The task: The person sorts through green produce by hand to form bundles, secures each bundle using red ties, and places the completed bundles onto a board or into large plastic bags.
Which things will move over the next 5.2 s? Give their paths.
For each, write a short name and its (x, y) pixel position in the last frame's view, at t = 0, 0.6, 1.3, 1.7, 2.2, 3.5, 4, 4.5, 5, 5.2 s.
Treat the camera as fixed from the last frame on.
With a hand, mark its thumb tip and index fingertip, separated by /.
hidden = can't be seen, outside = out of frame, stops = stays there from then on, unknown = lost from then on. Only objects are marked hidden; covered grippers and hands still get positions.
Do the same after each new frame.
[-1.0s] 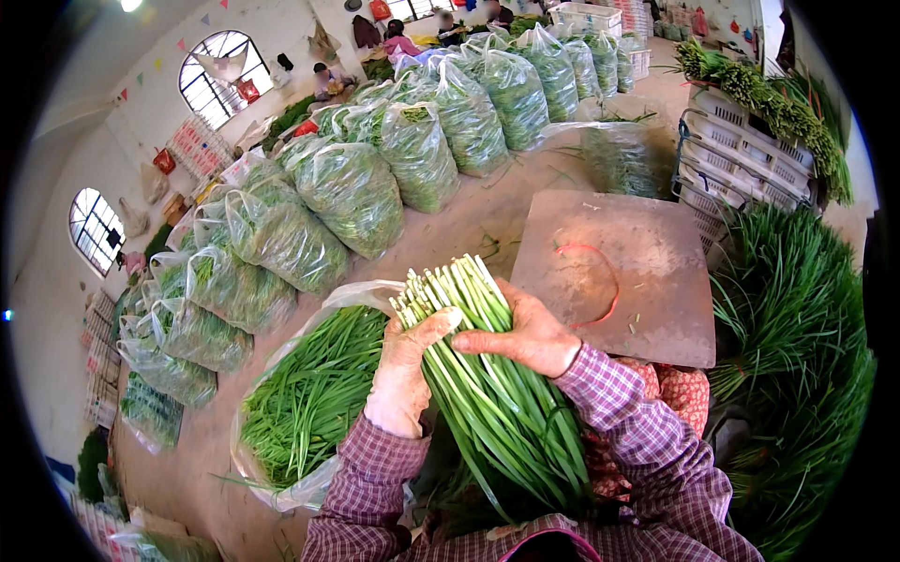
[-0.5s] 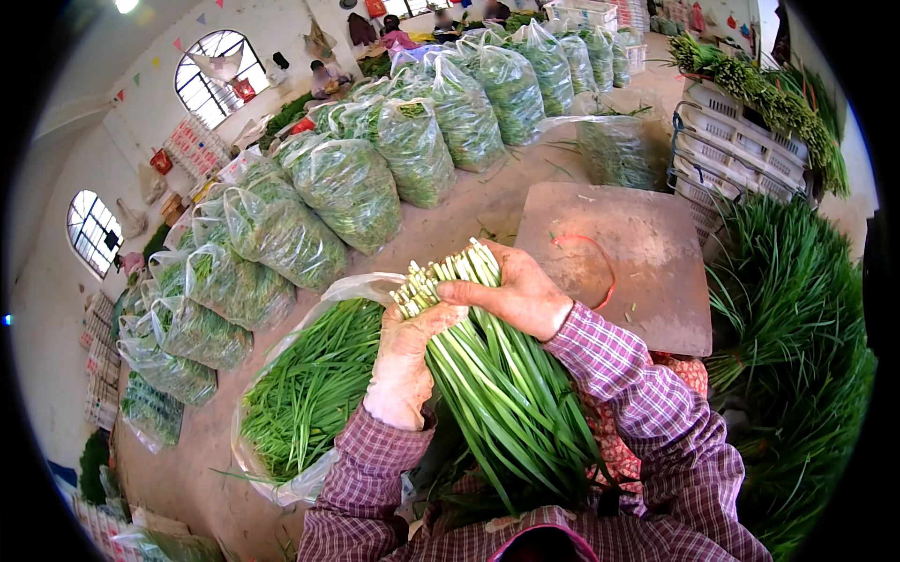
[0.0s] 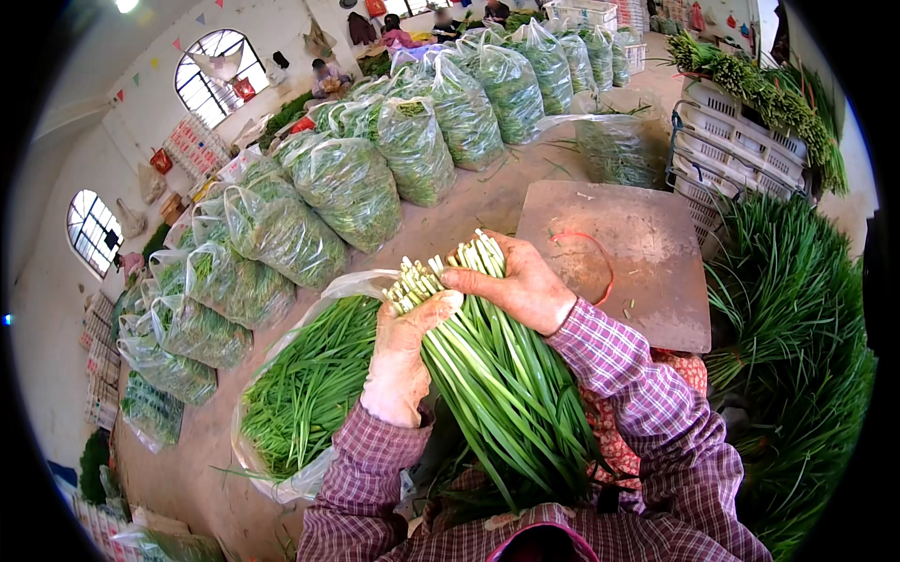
bunch of green garlic chives: (495, 368) (353, 353) (348, 377) (352, 367) (357, 389) (421, 348) (434, 367) (434, 351) (267, 233) (226, 241)
left hand: (452, 299)/(439, 270) (195, 298)/(198, 287) (218, 297)/(223, 275) (262, 291)/(267, 270) (337, 333)/(341, 300) (330, 259)/(345, 226) (360, 275)/(389, 242) (379, 251)/(389, 208) (169, 158)/(167, 141) (234, 161)/(223, 147)
right hand: (449, 280)/(452, 265) (636, 147)/(631, 145) (351, 358)/(347, 306) (374, 322)/(375, 309) (422, 298)/(422, 298) (342, 249)/(357, 244) (356, 259)/(359, 210) (374, 173)/(367, 166) (482, 222)/(470, 194) (475, 246)/(467, 223)

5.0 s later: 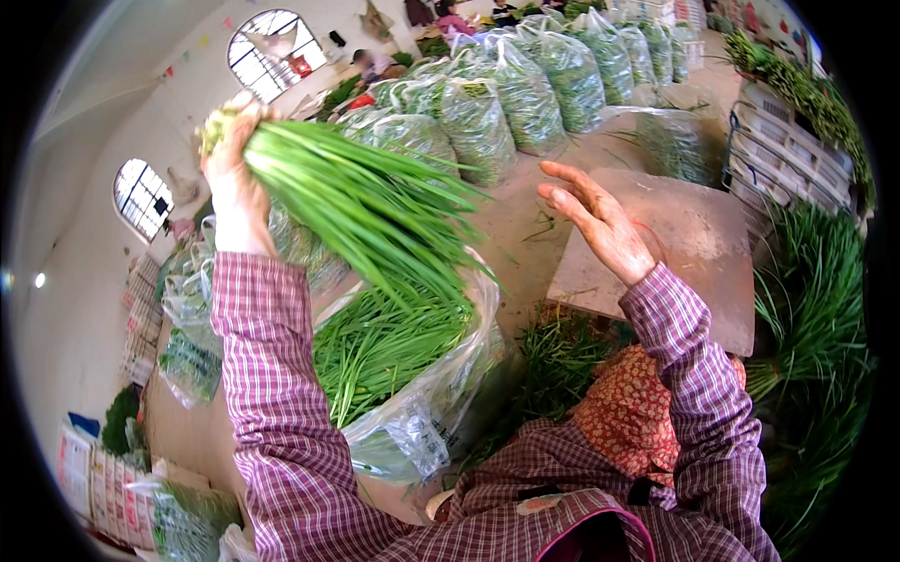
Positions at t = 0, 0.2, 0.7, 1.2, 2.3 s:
bunch of green garlic chives: (345, 190) (305, 191) (404, 354) stops
left hand: (248, 112)/(245, 98) (319, 117)/(308, 103) (533, 398)/(529, 397) (536, 405)/(533, 403) (533, 405)/(537, 386)
right hand: (556, 195)/(544, 169) (547, 219)/(539, 198) (547, 319)/(541, 303) (500, 355)/(504, 345) (482, 376)/(493, 364)

